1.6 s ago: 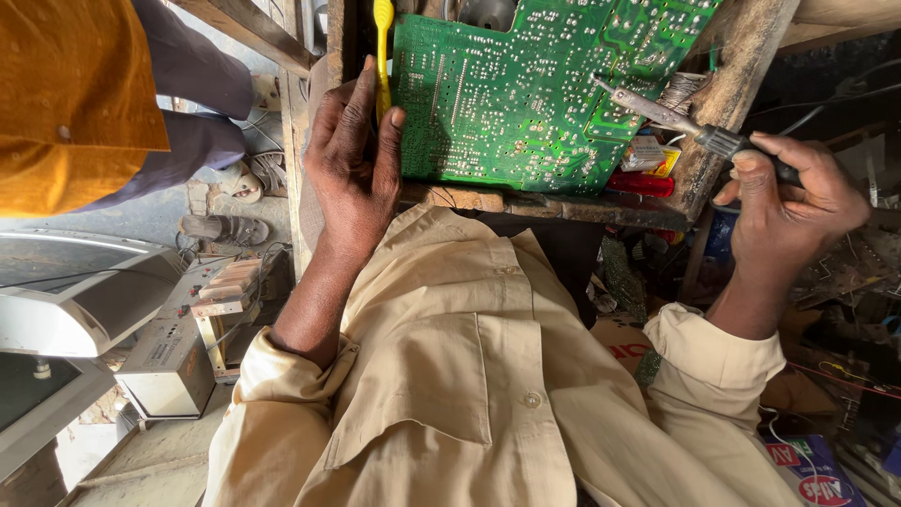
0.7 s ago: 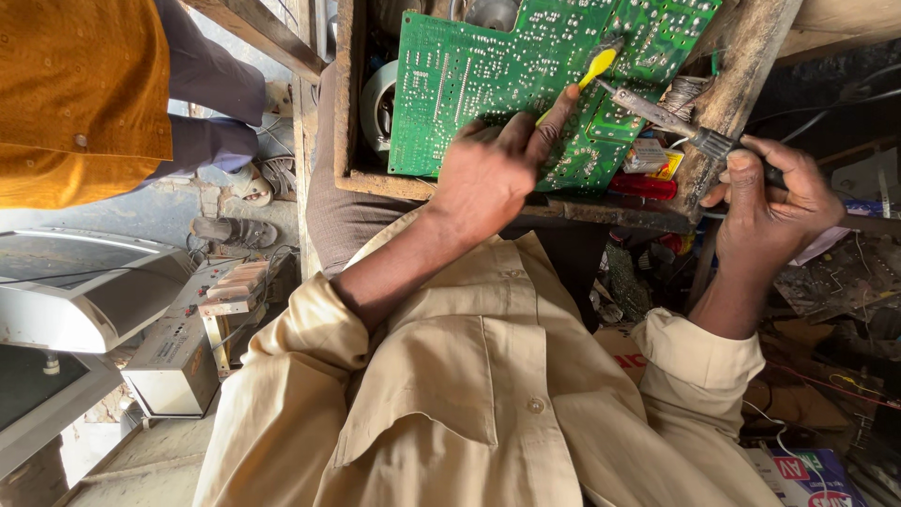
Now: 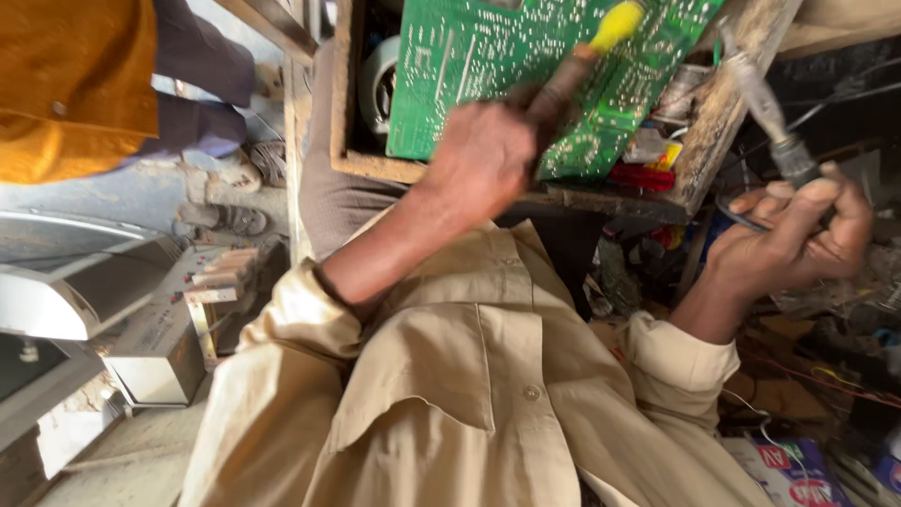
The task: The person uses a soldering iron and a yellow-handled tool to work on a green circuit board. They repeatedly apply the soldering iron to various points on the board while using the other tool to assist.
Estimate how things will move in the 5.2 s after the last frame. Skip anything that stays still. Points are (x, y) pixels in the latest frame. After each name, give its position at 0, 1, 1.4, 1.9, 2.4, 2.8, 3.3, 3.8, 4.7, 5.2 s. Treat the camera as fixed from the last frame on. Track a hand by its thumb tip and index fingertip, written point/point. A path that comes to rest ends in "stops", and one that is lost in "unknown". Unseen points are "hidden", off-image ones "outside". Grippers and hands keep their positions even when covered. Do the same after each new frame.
soldering iron with black handle: (779, 137) (695, 142) (694, 140) (693, 135) (694, 138) (763, 135) (689, 139) (685, 136) (700, 111) (689, 122)
yellow toothbrush: (588, 54) (378, 43) (381, 41) (456, 61) (586, 79) (577, 147) (506, 78) (398, 43) (410, 40) (477, 84)
left hand: (520, 155)/(532, 154) (402, 96)/(367, 42) (404, 94)/(369, 39) (462, 123)/(441, 60) (528, 145)/(566, 85) (533, 169)/(548, 158) (503, 147)/(493, 80) (419, 94)/(388, 26) (417, 96)/(413, 32) (474, 137)/(468, 73)
right hand: (823, 181)/(818, 172) (741, 167)/(746, 161) (741, 166)/(743, 160) (738, 156)/(740, 156) (745, 161)/(746, 154) (807, 181)/(811, 169) (739, 163)/(741, 157) (732, 158)/(732, 155) (744, 125)/(744, 121) (732, 132)/(734, 133)

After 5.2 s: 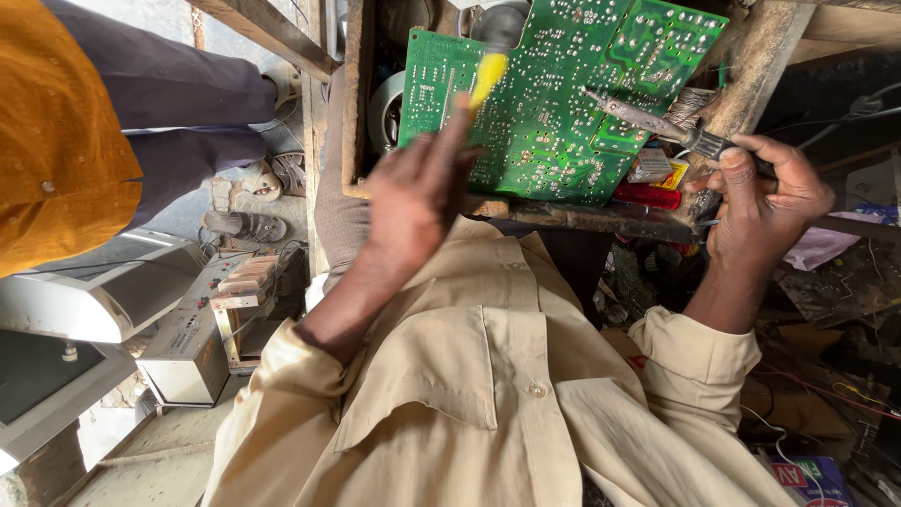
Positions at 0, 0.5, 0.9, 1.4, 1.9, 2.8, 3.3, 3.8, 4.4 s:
soldering iron with black handle: (687, 137) (681, 140) (836, 146) (710, 168) (678, 161) (676, 149) (674, 150) (790, 157) (694, 161)
yellow toothbrush: (472, 106) (572, 101) (575, 159) (560, 197) (408, 84) (402, 76) (537, 106) (556, 172) (427, 79)
left hand: (470, 156)/(461, 97) (527, 165)/(557, 101) (521, 198)/(553, 144) (516, 215)/(535, 209) (432, 128)/(397, 70) (419, 116)/(391, 61) (503, 174)/(515, 111) (498, 202)/(525, 198) (447, 141)/(422, 84)
right hand: (730, 147)/(732, 147) (726, 153)/(727, 150) (846, 196)/(844, 183) (763, 193)/(763, 180) (724, 179)/(724, 175) (718, 164)/(722, 160) (717, 166)/(722, 160) (830, 198)/(819, 187) (740, 185)/(741, 179)

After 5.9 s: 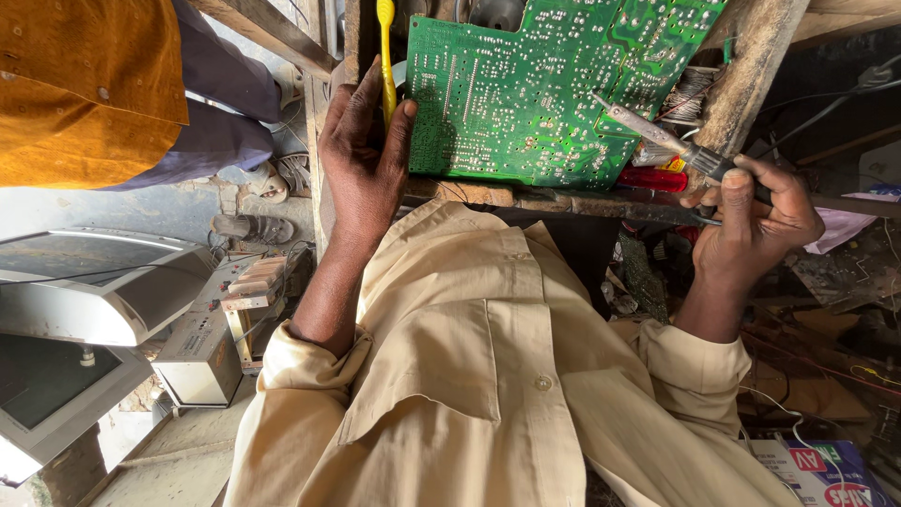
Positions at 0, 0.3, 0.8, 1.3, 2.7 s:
soldering iron with black handle: (687, 151) (690, 152) (682, 153) (687, 132) (684, 130)
yellow toothbrush: (387, 65) (385, 63) (386, 64) (394, 71) (553, 109)
left hand: (411, 107)/(379, 60) (410, 108)/(376, 58) (410, 108)/(379, 58) (415, 113)/(380, 59) (503, 173)/(538, 111)
right hand: (737, 170)/(738, 169) (741, 171)/(737, 171) (727, 170)/(730, 163) (733, 132)/(734, 130) (727, 135)/(725, 132)

